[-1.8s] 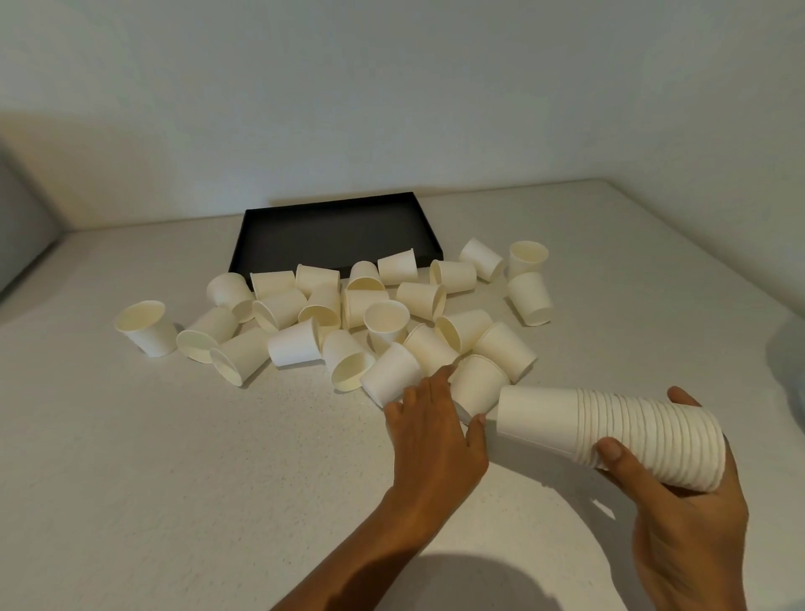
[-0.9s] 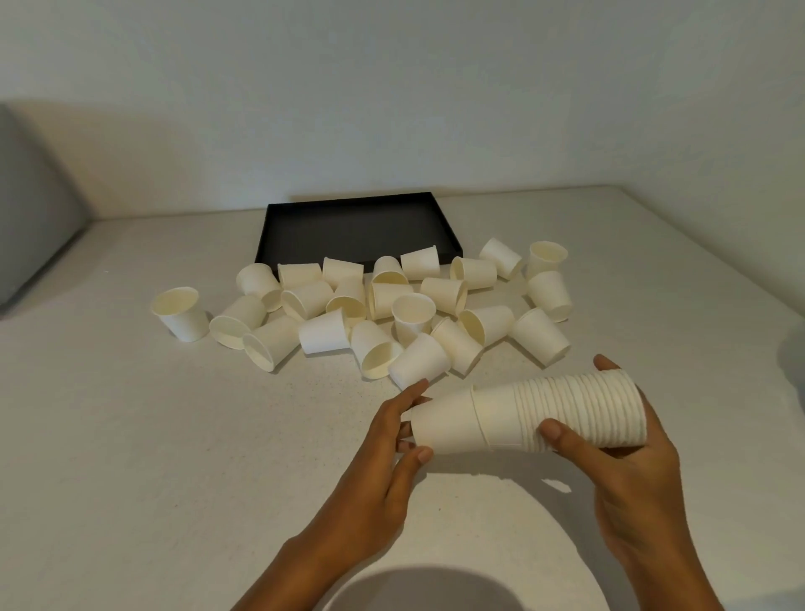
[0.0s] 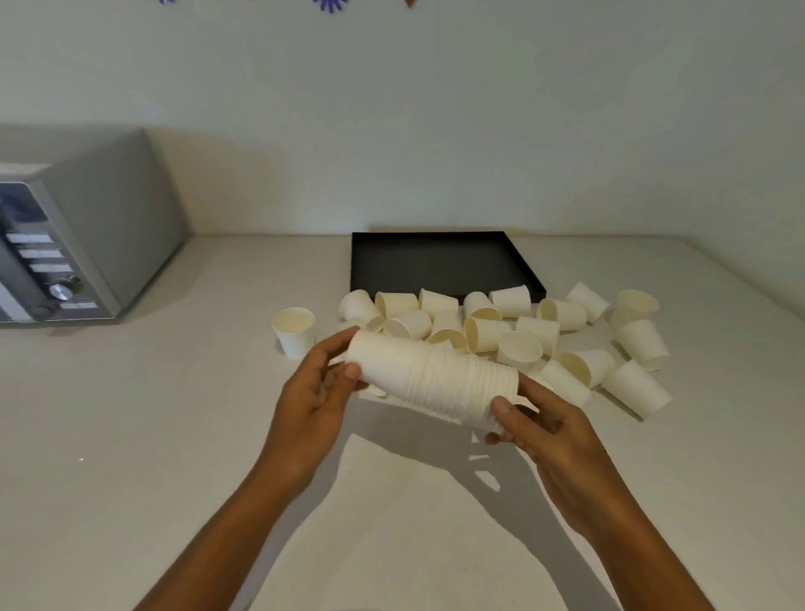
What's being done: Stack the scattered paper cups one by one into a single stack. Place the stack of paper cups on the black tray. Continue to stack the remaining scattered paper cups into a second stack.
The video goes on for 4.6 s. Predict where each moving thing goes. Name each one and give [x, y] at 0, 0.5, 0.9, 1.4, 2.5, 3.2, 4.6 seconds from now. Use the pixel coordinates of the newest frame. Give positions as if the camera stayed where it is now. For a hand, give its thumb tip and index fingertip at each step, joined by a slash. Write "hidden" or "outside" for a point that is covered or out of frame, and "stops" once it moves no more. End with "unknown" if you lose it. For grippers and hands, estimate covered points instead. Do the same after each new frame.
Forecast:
tall stack of white paper cups: [434, 378] [373, 235] [369, 226] [372, 253] stops
white paper cup stack: [296, 331] [296, 331] [296, 331] [296, 331] [296, 331] [284, 327] [241, 397]
white paper cup: [360, 309] [360, 309] [360, 309] [360, 309] [360, 309] [350, 295] hidden
left hand: [351, 362]/[349, 328] [328, 192]/[325, 175] [359, 198]/[357, 182] [363, 234]/[360, 220] [304, 324]/[284, 273] [302, 336]/[272, 284] [254, 413]/[212, 340]
right hand: [495, 406]/[494, 365] [383, 296]/[395, 259] [359, 276]/[369, 242] [366, 293]/[376, 259] [366, 300]/[368, 280] [353, 273]/[344, 274] [332, 328]/[324, 317]

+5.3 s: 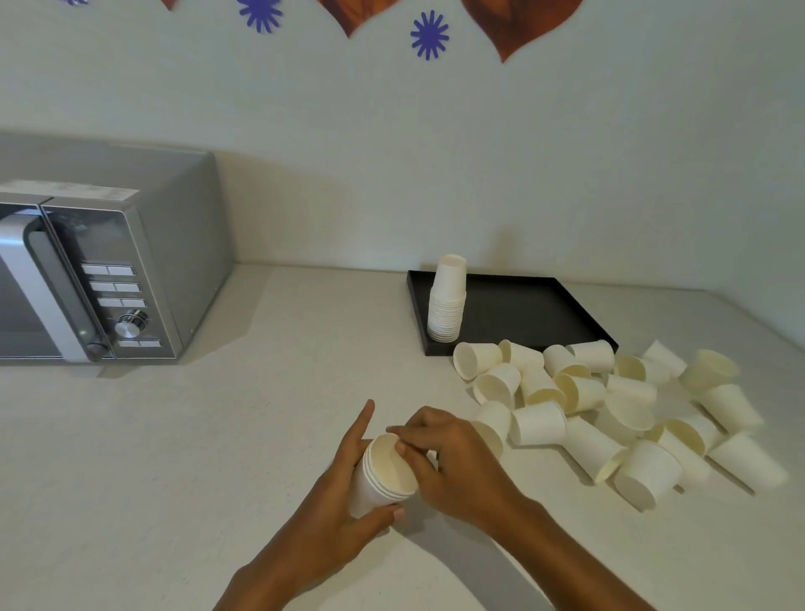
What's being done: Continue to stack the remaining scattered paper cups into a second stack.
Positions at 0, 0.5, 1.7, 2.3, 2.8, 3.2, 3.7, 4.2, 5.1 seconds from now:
white paper cup stack: [382, 475] [381, 492] [504, 522] [591, 494] [601, 504] [607, 518] [616, 506] [576, 494] [623, 499]
white paper cup: [491, 427] [491, 427] [508, 512] hidden hidden hidden hidden hidden hidden
white paper cup: [646, 474] [646, 474] [646, 474] [646, 474] [708, 479] [650, 492] hidden hidden hidden
white paper cup: [682, 459] [682, 459] [682, 459] [682, 459] [682, 459] [682, 459] [682, 459] [682, 459] [683, 496]
left hand: [411, 503]/[368, 406] [411, 528]/[366, 421] [549, 569]/[504, 449] [638, 536]/[584, 437] [645, 535]/[591, 441] [671, 557]/[600, 460] [667, 555]/[611, 455] [606, 528]/[574, 460] [669, 541]/[620, 454]
right hand: [396, 446]/[387, 425] [476, 448]/[474, 408] [535, 500]/[520, 468] [634, 491]/[673, 438] [717, 522]/[752, 451] [671, 540]/[690, 468] [694, 513]/[699, 465] [637, 471]/[655, 416] [672, 527]/[658, 452]

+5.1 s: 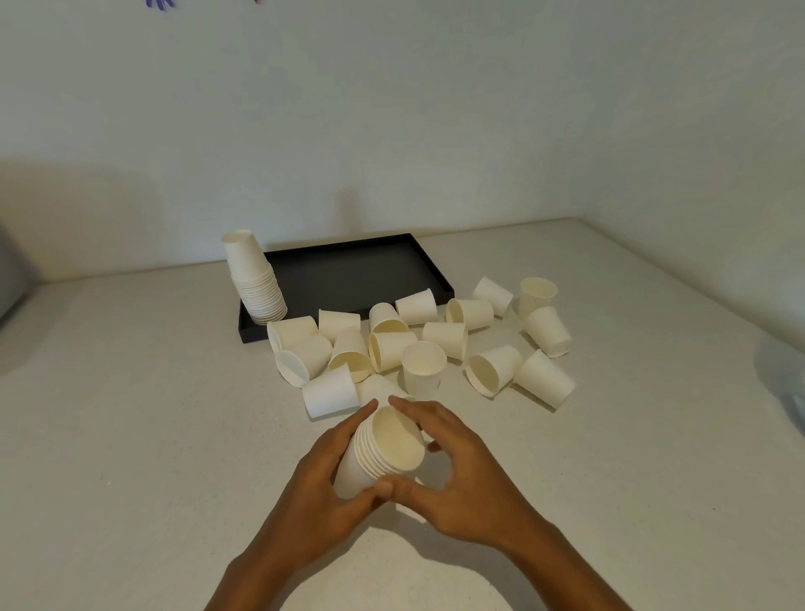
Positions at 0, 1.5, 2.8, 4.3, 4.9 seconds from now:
white paper cup stack: [377, 452] [297, 439] [285, 425] [315, 426] [319, 426]
white paper cup: [380, 391] [334, 424] hidden hidden hidden
white paper cup: [424, 368] [424, 368] [424, 368] [362, 381] [345, 409]
left hand: [395, 488]/[368, 408] [320, 467]/[298, 403] [303, 458]/[275, 396] [325, 459]/[300, 398] [330, 464]/[305, 401]
right hand: [381, 476]/[393, 398] [320, 448]/[343, 383] [375, 411]/[374, 391] [398, 399]/[394, 382] [381, 419]/[365, 396]

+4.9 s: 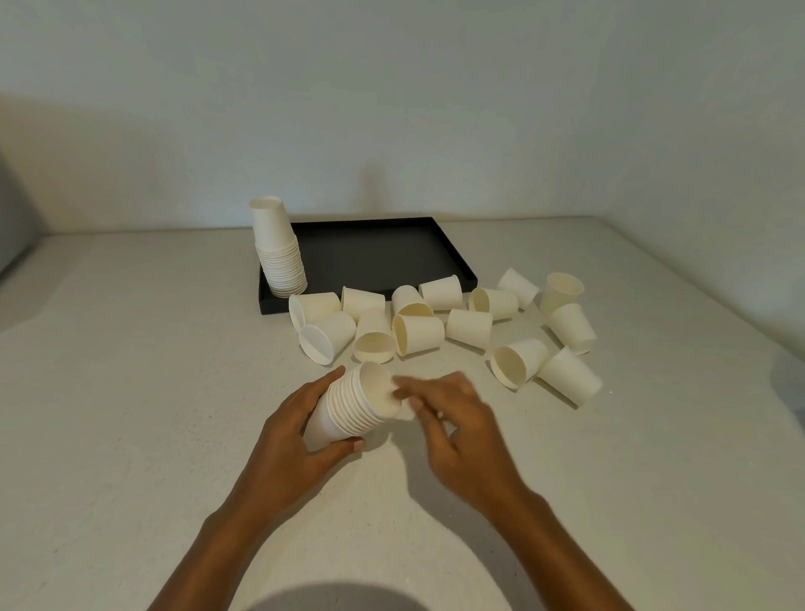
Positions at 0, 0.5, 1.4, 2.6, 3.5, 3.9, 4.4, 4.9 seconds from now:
white paper cup stack: [350, 406] [351, 406] [351, 414] [370, 414] [359, 414] [356, 400] [350, 398] [344, 395]
white paper cup: [519, 362] [519, 362] [407, 385] hidden hidden hidden hidden hidden
white paper cup: [570, 375] [570, 375] [570, 375] [570, 375] [416, 382] hidden hidden hidden
left hand: [359, 445]/[336, 379] [352, 444]/[334, 383] [372, 448]/[348, 376] [377, 451]/[355, 379] [374, 447]/[353, 378] [360, 434]/[335, 373] [343, 429]/[320, 380] [348, 422]/[323, 365]
right hand: [416, 404]/[401, 379] [517, 397]/[498, 334] [397, 412]/[422, 352] [537, 381]/[557, 336] [408, 406]/[432, 352] [416, 357]/[411, 340] [403, 378]/[409, 323] [408, 348]/[436, 306]

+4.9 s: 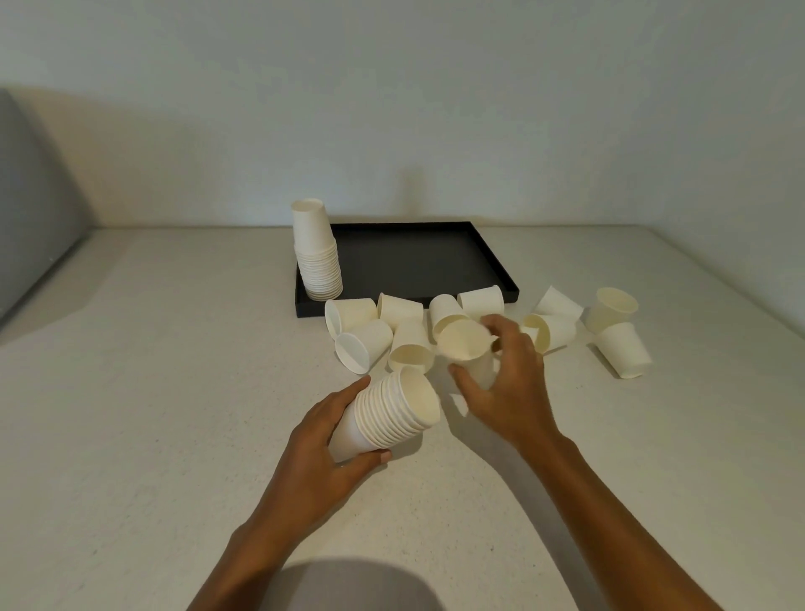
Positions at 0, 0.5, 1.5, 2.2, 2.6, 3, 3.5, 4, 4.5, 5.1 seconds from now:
white paper cup stack: [385, 413] [379, 413] [353, 393] [358, 398] [346, 389] [316, 381] [314, 380] [318, 383] [311, 376] [296, 369]
white paper cup: [468, 349] [438, 376] hidden hidden hidden hidden hidden hidden hidden hidden
white paper cup: [411, 344] [411, 344] [414, 350] [415, 369] hidden hidden hidden hidden hidden hidden
white paper cup: [364, 345] [364, 345] [364, 345] [364, 345] [364, 345] [364, 345] [382, 335] [379, 331] hidden hidden
left hand: [389, 443]/[364, 379] [390, 445]/[365, 378] [355, 431]/[326, 375] [362, 435]/[337, 375] [342, 425]/[313, 371] [314, 412]/[281, 365] [314, 416]/[280, 364] [320, 417]/[286, 363] [313, 408]/[275, 358] [298, 405]/[258, 356]
right hand: [450, 364]/[482, 321] [424, 400]/[446, 348] [433, 354]/[439, 339] [434, 355]/[433, 336] [407, 341]/[396, 320] [369, 375]/[344, 326] [370, 356]/[386, 302] [375, 346]/[396, 300] [371, 326]/[362, 306] [333, 343]/[321, 291]

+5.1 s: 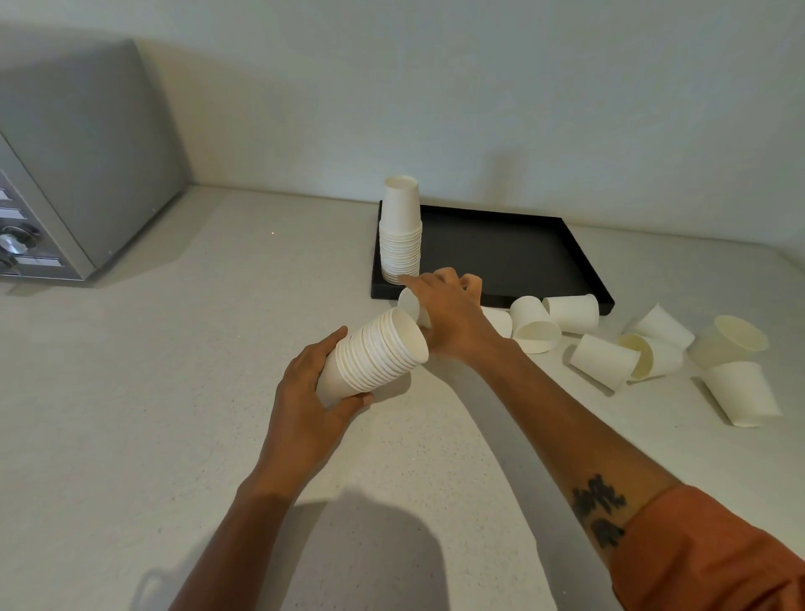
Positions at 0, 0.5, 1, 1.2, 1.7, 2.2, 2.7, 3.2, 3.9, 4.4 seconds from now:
white paper cup stack: [372, 355] [375, 357] [382, 358] [384, 356] [383, 354] [385, 356] [387, 356] [388, 355] [387, 358] [399, 368]
white paper cup: [415, 306] [460, 291] [423, 338] hidden hidden hidden hidden hidden hidden hidden
white paper cup: [497, 322] [497, 322] [497, 322] [497, 322] [497, 322] [485, 308] [432, 338] hidden hidden hidden
white paper cup: [535, 324] [535, 324] [535, 324] [535, 324] [535, 324] [535, 324] [535, 324] [535, 324] [489, 322] [449, 350]
left hand: [370, 393]/[336, 336] [374, 396]/[342, 338] [372, 386]/[343, 340] [378, 392]/[345, 341] [377, 391]/[345, 340] [380, 397]/[348, 342] [377, 392]/[345, 342] [380, 396]/[346, 342] [379, 396]/[348, 342] [386, 397]/[357, 348]
right hand: [404, 332]/[400, 275] [465, 293]/[483, 261] [423, 349]/[421, 313] [468, 316]/[465, 287] [451, 353]/[457, 297] [482, 305]/[504, 273] [465, 331]/[447, 310] [495, 333]/[540, 307] [514, 313]/[523, 294] [443, 346]/[451, 315]

